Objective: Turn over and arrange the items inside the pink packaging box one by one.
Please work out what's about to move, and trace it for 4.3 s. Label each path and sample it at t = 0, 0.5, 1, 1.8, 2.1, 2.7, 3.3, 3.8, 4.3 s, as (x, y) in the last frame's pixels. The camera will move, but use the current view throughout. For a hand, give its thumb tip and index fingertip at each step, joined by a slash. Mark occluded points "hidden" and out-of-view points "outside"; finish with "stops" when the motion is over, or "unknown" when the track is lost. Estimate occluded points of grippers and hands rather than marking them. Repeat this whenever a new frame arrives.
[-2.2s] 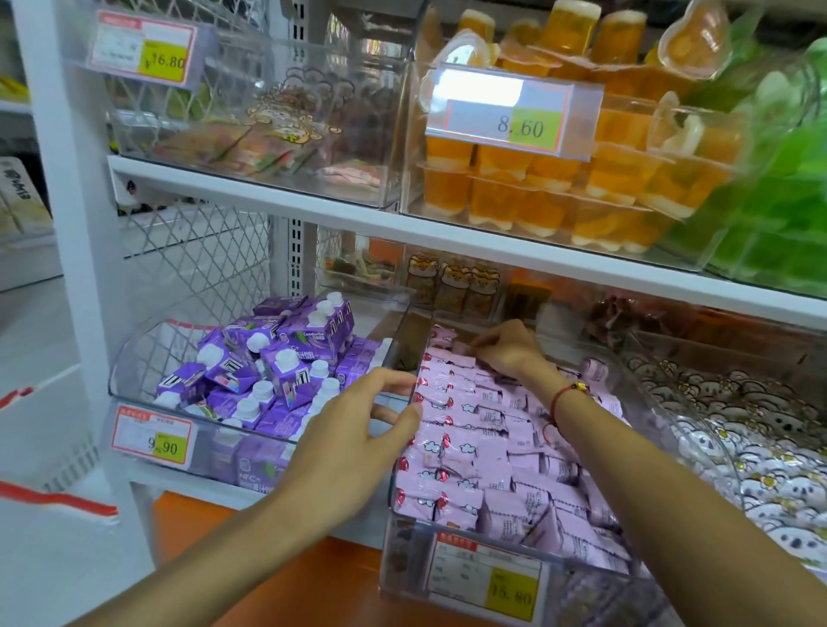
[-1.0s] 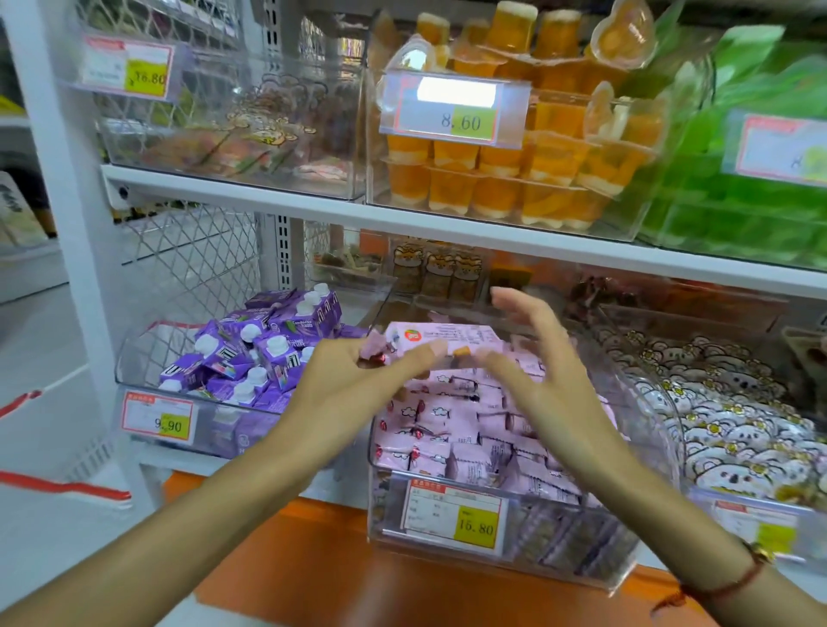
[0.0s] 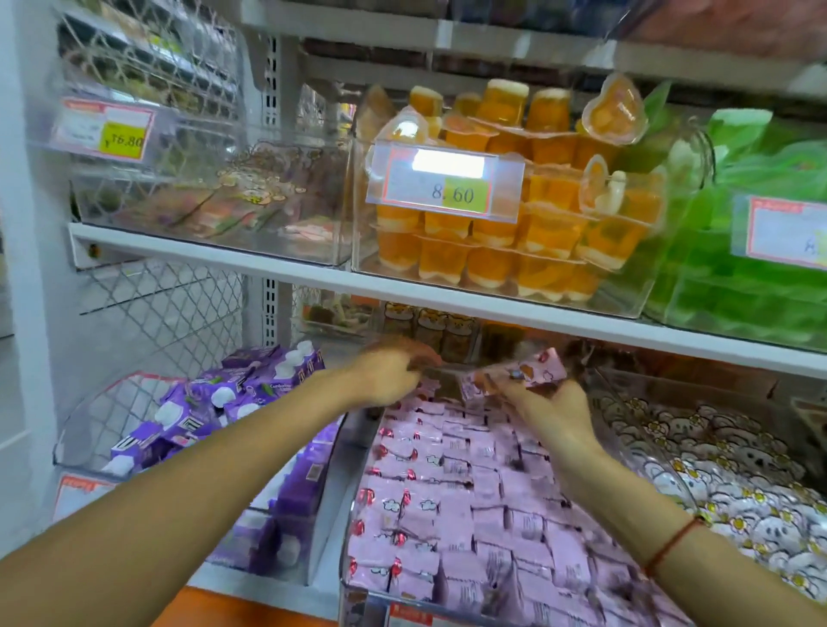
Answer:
pink snack bar packet: (514, 376) (447, 367) hidden hidden hidden hidden hidden hidden hidden
pink snack bar packet: (463, 579) (463, 579) (463, 579) (463, 579) (463, 579) (463, 579) (503, 527) (510, 508) (496, 520)
left hand: (420, 367)/(442, 357) (398, 366)/(401, 371) (373, 483)/(385, 435) (397, 512)/(405, 460) (463, 578)/(480, 537) (465, 556)/(460, 553) (441, 495)/(458, 459) (486, 533)/(476, 477) (487, 551)/(491, 525)
right hand: (494, 371)/(510, 370) (434, 380)/(447, 361) (425, 403)/(423, 377) (442, 419)/(431, 394) (514, 598)/(492, 502) (482, 535)/(474, 497) (521, 496)/(536, 466) (561, 476)/(527, 461) (561, 476)/(520, 483)

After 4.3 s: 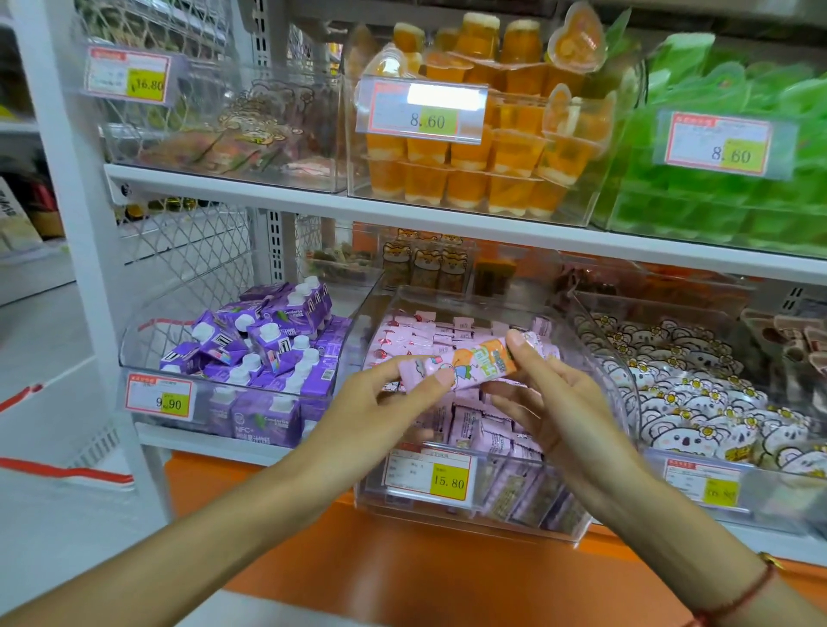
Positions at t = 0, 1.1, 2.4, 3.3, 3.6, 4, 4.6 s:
pink snack bar packet: (460, 366) (448, 435) (448, 426) stops
pink snack bar packet: hidden hidden (442, 390) (445, 362) (457, 369) (430, 358) (453, 394)
left hand: (451, 378)/(459, 375) (450, 424)/(448, 417) (440, 438)/(454, 412) (418, 349)/(426, 365) (406, 330)/(432, 352) (428, 350)/(431, 316) (456, 389)/(468, 370)
right hand: (511, 340)/(486, 356) (457, 442)/(450, 424) (439, 375)/(445, 377) (504, 330)/(496, 305) (470, 363)/(471, 351) (446, 388)/(449, 368) (453, 411)/(453, 391)

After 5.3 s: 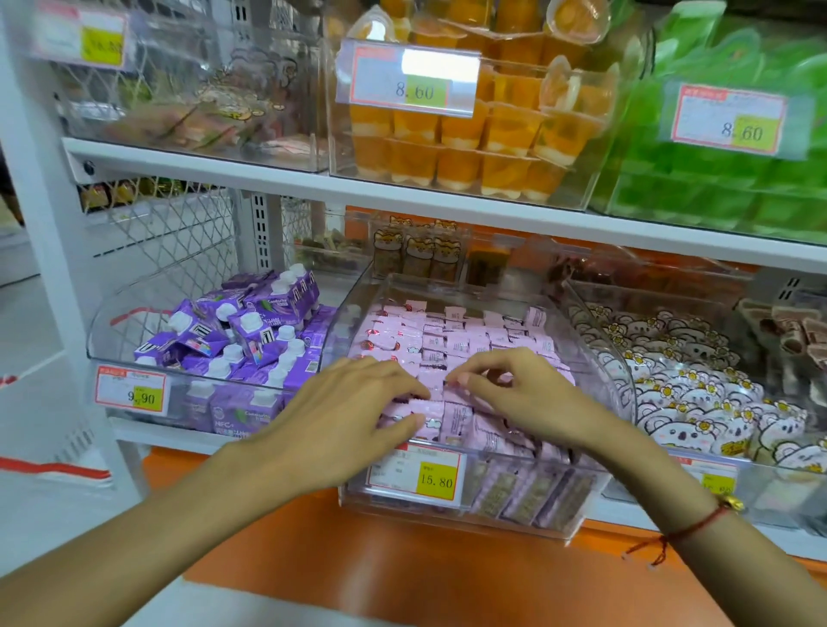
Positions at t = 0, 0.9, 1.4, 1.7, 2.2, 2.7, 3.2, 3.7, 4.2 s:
pink snack bar packet: (454, 392) (464, 321) (442, 345) (411, 335) (407, 338) (461, 325) (432, 360) hidden hidden
left hand: (431, 412)/(438, 383) (434, 410)/(442, 377) (431, 379)/(446, 321) (395, 318)/(398, 321) (416, 340)/(412, 319) (440, 408)/(455, 374) (411, 393)/(424, 370) (348, 377)/(367, 341) (360, 369)/(364, 338)
right hand: (453, 376)/(442, 380) (513, 268)/(505, 275) (491, 322)/(479, 316) (470, 311)/(466, 280) (422, 366)/(409, 330) (446, 326)/(486, 285) (422, 368)/(432, 346) (433, 374)/(424, 374) (421, 368)/(425, 357)

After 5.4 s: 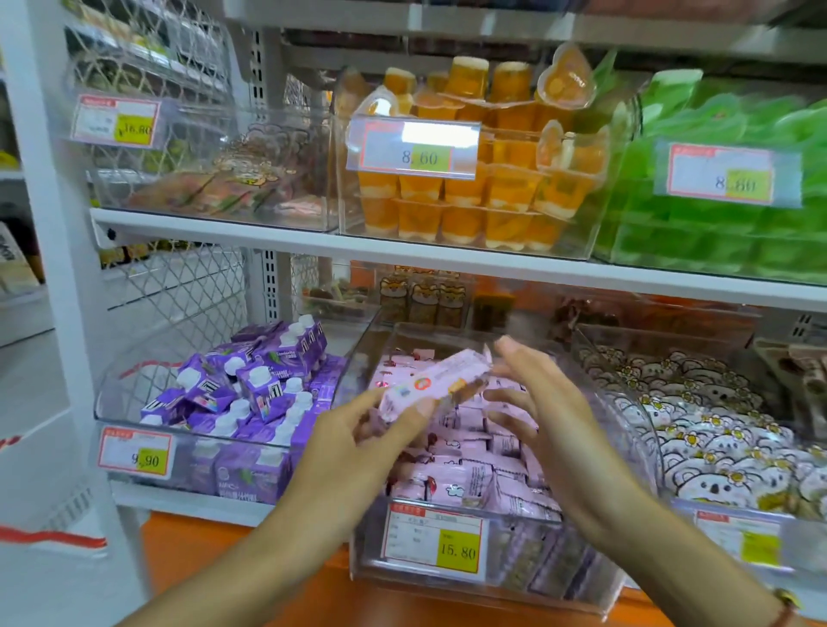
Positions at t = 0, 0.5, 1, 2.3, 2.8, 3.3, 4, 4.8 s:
pink snack bar packet: (434, 384) (441, 386) (467, 371) hidden hidden hidden hidden hidden
pink snack bar packet: hidden hidden hidden (451, 405) (461, 358) (430, 388) (443, 400) (458, 405)
left hand: (433, 407)/(429, 392) (410, 401)/(407, 384) (414, 403)/(421, 342) (369, 423)/(377, 399) (367, 420)/(371, 389) (411, 426)/(427, 368) (404, 383)/(422, 367) (377, 400)/(373, 375)
right hand: (499, 349)/(479, 345) (487, 381)/(473, 363) (461, 381)/(469, 345) (433, 408)/(440, 392) (469, 326)/(472, 320) (482, 351)/(466, 362) (431, 419)/(446, 379) (444, 395)/(447, 398)

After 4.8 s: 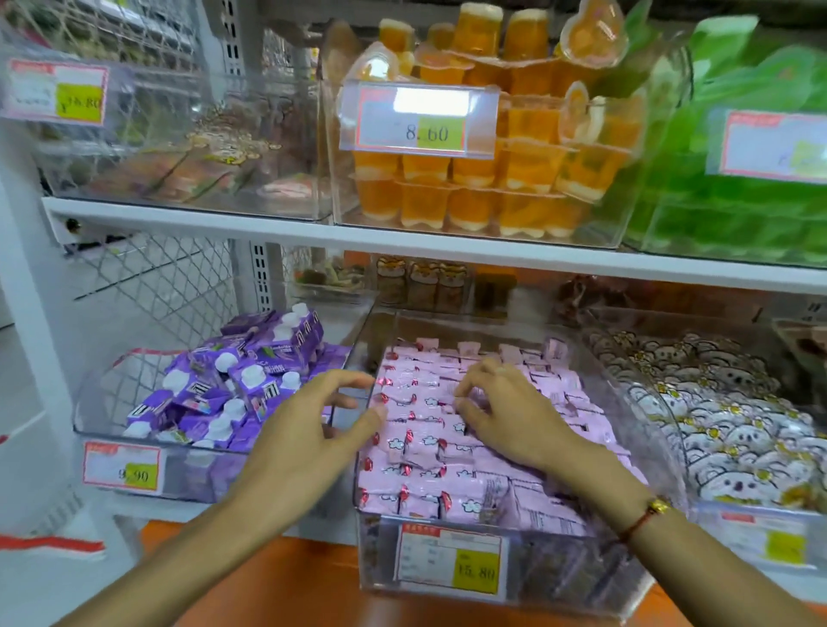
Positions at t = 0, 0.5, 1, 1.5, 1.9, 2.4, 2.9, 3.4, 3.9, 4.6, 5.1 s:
pink snack bar packet: hidden (454, 383) (453, 362) (457, 364) (462, 382) (490, 335) (460, 359) hidden hidden hidden hidden
pink snack bar packet: hidden hidden hidden hidden hidden hidden hidden hidden (449, 368) (453, 342) (407, 352)
left hand: (383, 409)/(377, 381) (458, 372)/(465, 358) (460, 328)/(454, 332) (399, 324)/(405, 325) (426, 356)/(432, 337) (412, 380)/(402, 349) (383, 403)/(386, 375) (387, 386)/(390, 362) (453, 368)/(451, 356) (453, 302)/(451, 312) (365, 333)/(382, 332)
right hand: (453, 393)/(456, 394) (472, 420)/(461, 387) (470, 417)/(459, 384) (450, 387)/(462, 348) (481, 354)/(445, 382) (516, 328)/(517, 323) (445, 363)/(442, 329) (455, 396)/(444, 376) (464, 396)/(451, 376) (457, 409)/(452, 382) (487, 358)/(474, 361)

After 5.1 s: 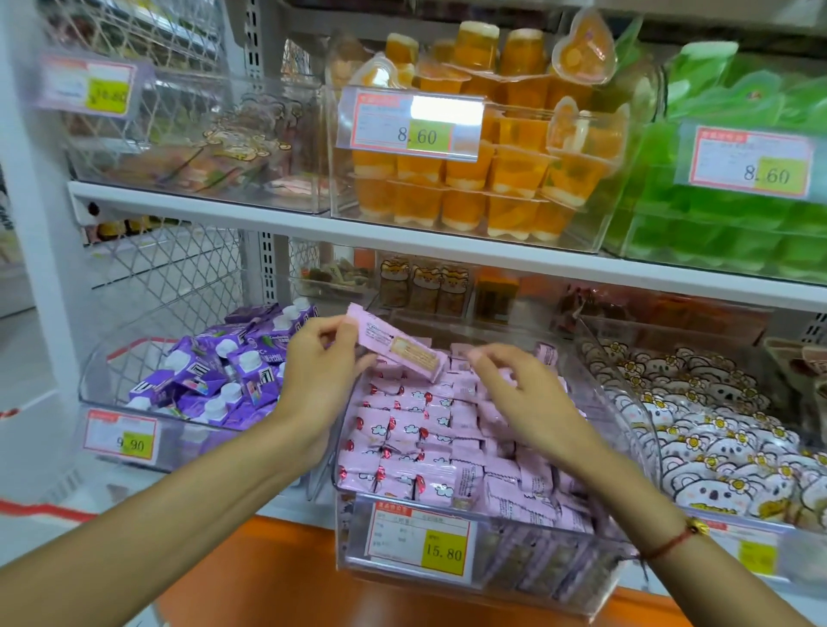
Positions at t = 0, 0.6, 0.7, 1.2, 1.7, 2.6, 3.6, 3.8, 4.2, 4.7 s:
pink snack bar packet: (394, 343) (433, 355) (437, 357) (468, 340) (448, 341) hidden hidden hidden hidden hidden
pink snack bar packet: hidden hidden hidden hidden hidden (448, 358) (413, 343) (404, 342) (412, 360) (490, 333)
left hand: (355, 323)/(371, 323) (409, 322)/(415, 316) (417, 320)/(419, 326) (385, 349)/(379, 338) (361, 384)/(367, 373) (360, 384)/(364, 374) (408, 373)/(406, 336) (391, 341)/(402, 348) (401, 346)/(403, 361) (359, 375)/(357, 340)
right hand: (469, 352)/(458, 356) (445, 356)/(423, 378) (458, 337)/(421, 365) (494, 322)/(489, 325) (431, 345)/(441, 312) (434, 351)/(439, 353) (490, 316)/(469, 325) (429, 356)/(456, 280) (408, 391)/(408, 358) (468, 346)/(487, 321)

